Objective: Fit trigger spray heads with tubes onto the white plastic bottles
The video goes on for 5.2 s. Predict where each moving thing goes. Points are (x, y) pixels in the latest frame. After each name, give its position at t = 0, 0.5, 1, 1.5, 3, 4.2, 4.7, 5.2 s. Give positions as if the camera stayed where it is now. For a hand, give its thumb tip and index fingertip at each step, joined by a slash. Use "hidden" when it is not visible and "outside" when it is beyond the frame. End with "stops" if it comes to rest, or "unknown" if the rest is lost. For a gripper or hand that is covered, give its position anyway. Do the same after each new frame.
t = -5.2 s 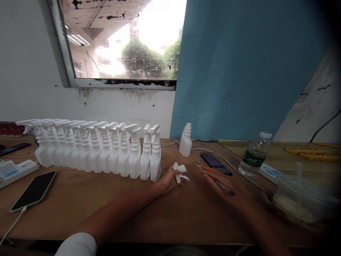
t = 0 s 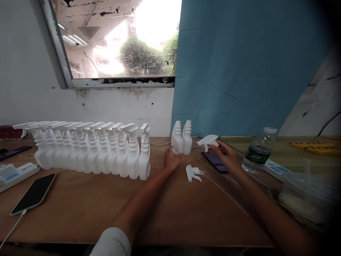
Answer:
small screwdriver: hidden (231, 164) (228, 168) (215, 168) (203, 186) (219, 179) (198, 155) (156, 138)
white trigger spray head: (192, 173) (192, 173) (187, 171) hidden (181, 164) stops
white trigger spray head: (208, 142) (218, 155) (216, 159) (199, 160) (175, 177) (175, 168) (184, 178) (183, 179)
left hand: (183, 154)/(177, 145) (194, 181)/(199, 174) (191, 179)/(193, 172) unknown
right hand: (210, 145)/(211, 142) (217, 159)/(222, 157) (214, 163)/(222, 162) (202, 162)/(203, 161) (184, 176)/(190, 187) (204, 170)/(198, 170) (185, 150)/(180, 152) (145, 140)/(148, 139)

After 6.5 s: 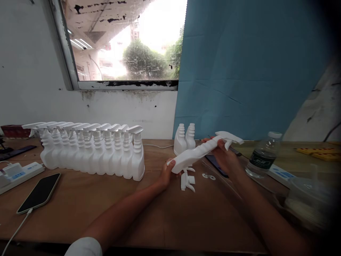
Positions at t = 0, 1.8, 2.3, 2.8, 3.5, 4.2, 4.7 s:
small screwdriver: hidden hidden (222, 145) (223, 146) (224, 147) (189, 168) (204, 183)
white plastic bottle: (191, 157) (178, 151) (168, 143) (172, 142) (177, 142) stops
white trigger spray head: (228, 139) hidden (212, 140) (205, 144) (216, 139) (175, 165) (173, 170)
left hand: (175, 161)/(180, 162) (165, 156)/(181, 160) (175, 158)/(163, 147) (178, 158)/(167, 145) (183, 156)/(172, 146) (176, 161)/(178, 164) (175, 160)/(174, 170)

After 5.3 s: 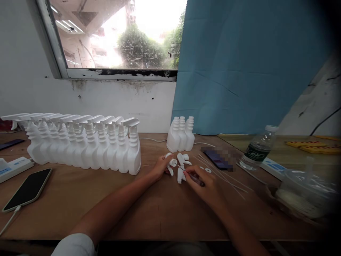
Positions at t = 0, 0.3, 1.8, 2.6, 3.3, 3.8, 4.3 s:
small screwdriver: (195, 178) (188, 181) (199, 180) (194, 187) (219, 168) (178, 149) (157, 129)
white trigger spray head: (131, 122) (131, 122) (131, 122) (131, 122) (131, 122) (131, 122) (145, 120)
right hand: (187, 174)/(187, 175) (183, 176)/(179, 177) (186, 175)/(187, 180) (183, 180)/(173, 172) (208, 161)/(203, 165) (165, 150)/(166, 154) (145, 128)/(151, 130)

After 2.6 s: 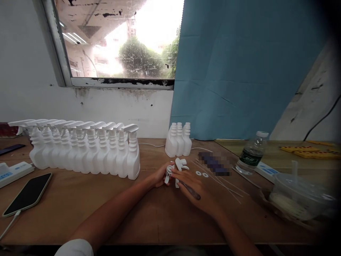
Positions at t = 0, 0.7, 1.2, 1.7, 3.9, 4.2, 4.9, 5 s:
small screwdriver: (190, 191) (215, 172) (175, 154) (156, 135) hidden hidden hidden hidden
white plastic bottle: (134, 159) (134, 159) (134, 159) (139, 158) (154, 143) (158, 141) (163, 141) (163, 141)
white trigger spray head: (131, 129) (131, 129) (131, 129) (144, 127) (244, 121) (226, 130) (203, 142) (202, 142)
left hand: (174, 161)/(174, 173) (173, 166)/(166, 169) (172, 163)/(170, 167) unknown
right hand: (180, 184)/(171, 176) (204, 165)/(200, 169) (163, 155)/(164, 158) (144, 134)/(150, 136) (242, 128)/(244, 133) unknown

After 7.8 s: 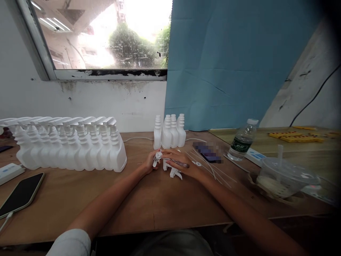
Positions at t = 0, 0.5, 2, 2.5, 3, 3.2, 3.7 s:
small screwdriver: (178, 163) (176, 165) (201, 146) (197, 146) (200, 146) (202, 144) (131, 129)
left hand: (159, 147)/(161, 158) (158, 145)/(161, 156) (161, 154)/(159, 154) stops
right hand: (167, 161)/(162, 160) (166, 166)/(159, 160) (192, 142)/(193, 155) (189, 144)/(195, 157) (193, 144)/(202, 157) (193, 142)/(198, 153) (122, 131)/(125, 129)

